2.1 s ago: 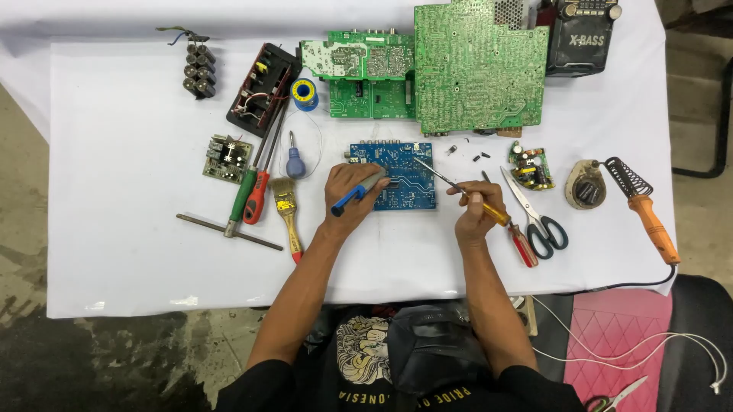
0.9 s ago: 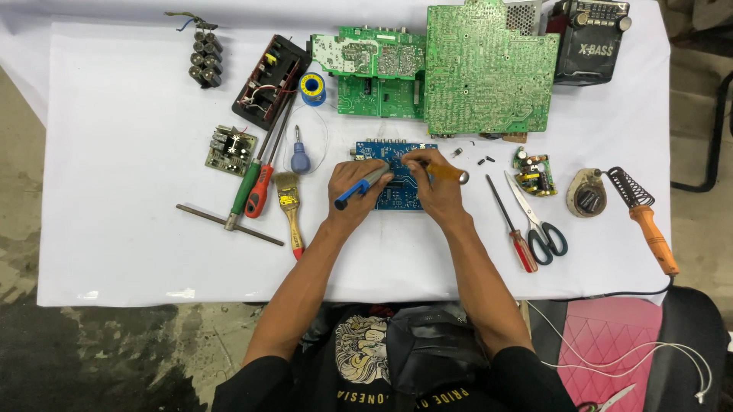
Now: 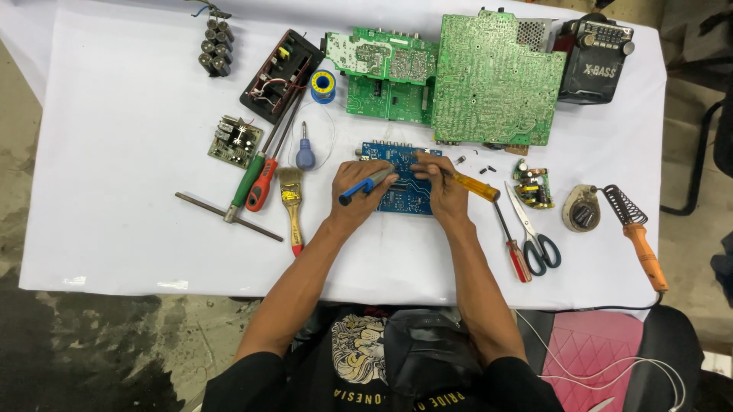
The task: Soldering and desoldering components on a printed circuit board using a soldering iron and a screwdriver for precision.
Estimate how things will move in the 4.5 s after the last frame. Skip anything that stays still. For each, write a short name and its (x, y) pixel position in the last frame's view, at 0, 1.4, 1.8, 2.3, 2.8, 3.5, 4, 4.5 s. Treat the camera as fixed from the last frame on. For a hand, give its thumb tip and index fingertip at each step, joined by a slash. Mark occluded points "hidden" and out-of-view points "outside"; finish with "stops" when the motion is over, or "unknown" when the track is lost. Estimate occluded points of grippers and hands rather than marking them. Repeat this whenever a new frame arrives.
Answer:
yellow-handled screwdriver: (458, 179) (457, 195) (472, 188) (465, 193) (467, 185) (465, 189) (461, 196) (468, 191)
right hand: (430, 163)/(419, 162) (415, 173)/(410, 170) (427, 167)/(421, 169) (419, 173)/(416, 174) (425, 171)/(420, 173) (422, 171)/(418, 172) (417, 174)/(414, 174) (423, 172)/(419, 172)

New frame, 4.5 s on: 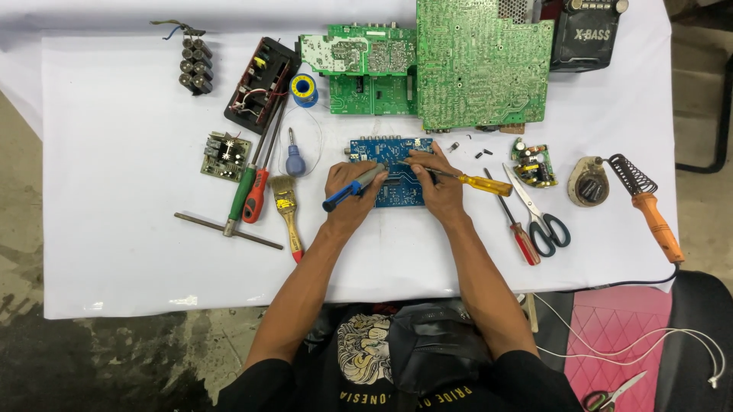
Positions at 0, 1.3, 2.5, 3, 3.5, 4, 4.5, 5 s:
right hand: (413, 164)/(409, 164) (412, 163)/(408, 164) (417, 163)/(412, 167) (427, 158)/(421, 163) (422, 160)/(418, 167) (425, 158)/(421, 165) (416, 166)/(413, 174) (421, 160)/(417, 165)

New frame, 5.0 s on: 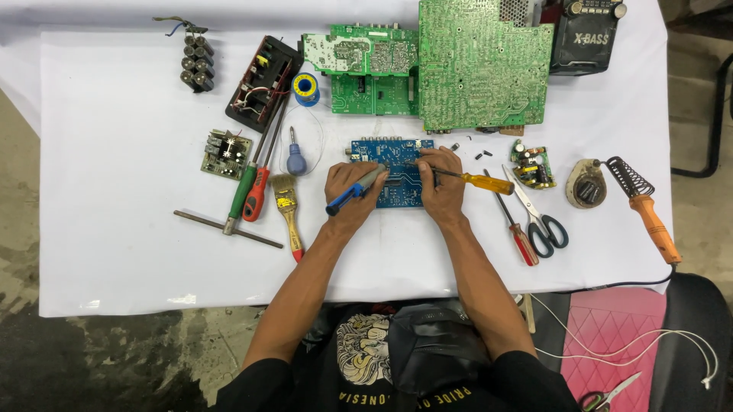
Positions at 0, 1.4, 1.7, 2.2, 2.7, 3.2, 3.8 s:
yellow-handled screwdriver: (466, 177) (461, 175) (465, 176) (464, 176) (447, 191) (458, 184) (473, 187)
right hand: (422, 160)/(418, 165) (414, 165)/(411, 168) (420, 160)/(415, 165) (423, 159)/(420, 163) (405, 168)/(403, 162) (414, 163)/(409, 162) (431, 164)/(426, 165)

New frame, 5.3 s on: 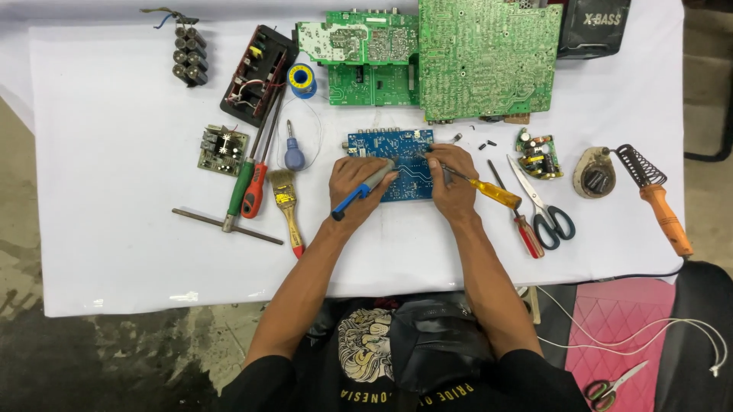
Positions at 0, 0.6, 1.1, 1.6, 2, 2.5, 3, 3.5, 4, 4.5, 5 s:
blue and grey desoldering pump: (363, 190) (362, 190) (363, 191) (362, 191) (363, 190) (362, 194) (383, 187) (391, 196) (389, 189) stops
yellow-handled screwdriver: (475, 182) (476, 183) (474, 184) (471, 184) (464, 188) (474, 181) (481, 172) (481, 182) (482, 174) (486, 170) (483, 176)
left hand: (396, 173)/(388, 162) (396, 173)/(389, 163) (396, 174)/(390, 163) (396, 173)/(388, 162) (395, 172)/(388, 162) (396, 174)/(388, 163) (415, 174)/(407, 164) (424, 180)/(417, 168) (419, 172)/(410, 163) stops

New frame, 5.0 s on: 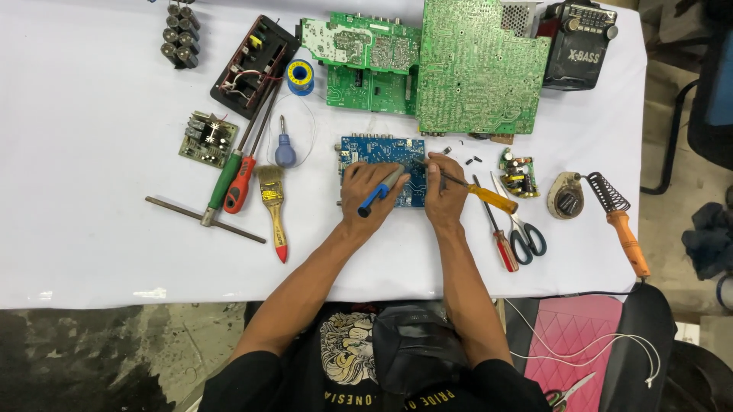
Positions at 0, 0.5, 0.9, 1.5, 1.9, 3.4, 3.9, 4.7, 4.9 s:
blue and grey desoldering pump: (381, 190) (377, 188) (377, 186) (374, 185) (347, 172) (349, 173) (352, 176) (356, 183) (359, 184)
yellow-handled screwdriver: (473, 189) (474, 185) (472, 190) (471, 192) (471, 182) (464, 193) (456, 198) (456, 200) (462, 197)
left hand: (410, 176)/(401, 167) (404, 175)/(396, 167) (405, 176)/(396, 167) (401, 176)/(393, 168) (380, 173)/(373, 165) (383, 177)/(377, 169) (385, 173)/(377, 163) (389, 171)/(383, 161) (391, 173)/(385, 163)
right hand: (434, 162)/(427, 165) (432, 164)/(424, 168) (429, 165)/(421, 169) (428, 166)/(421, 170) (424, 170)/(416, 179) (416, 172)/(412, 178) (411, 173)/(408, 174) (415, 172)/(411, 169) (418, 170)/(413, 171)

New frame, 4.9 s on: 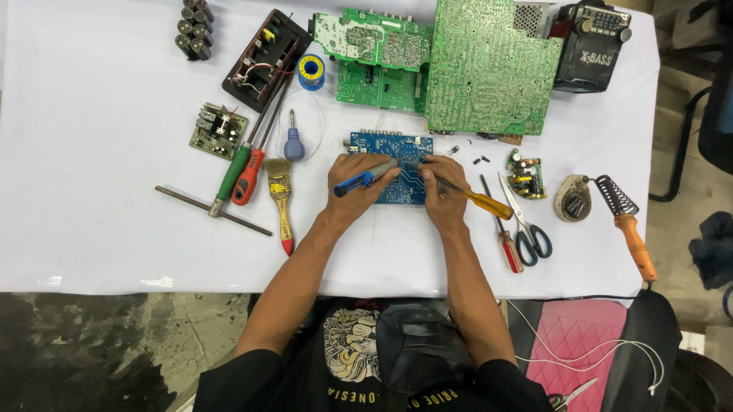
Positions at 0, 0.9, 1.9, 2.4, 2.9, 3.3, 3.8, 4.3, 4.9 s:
blue and grey desoldering pump: (365, 179) (367, 179) (350, 164) (351, 166) (351, 170) stops
yellow-handled screwdriver: (468, 195) (474, 189) (460, 185) (460, 180) (458, 185) stops
left hand: (398, 168)/(392, 159) (399, 172)/(393, 162) (387, 162)/(378, 157) stops
right hand: (425, 167)/(420, 168) (430, 168)/(422, 172) (414, 163)/(409, 165) (416, 155)/(410, 155) (413, 160)/(408, 161) (415, 160)/(410, 161) (415, 160)/(410, 161) (421, 157)/(414, 156) (415, 161)/(411, 159)

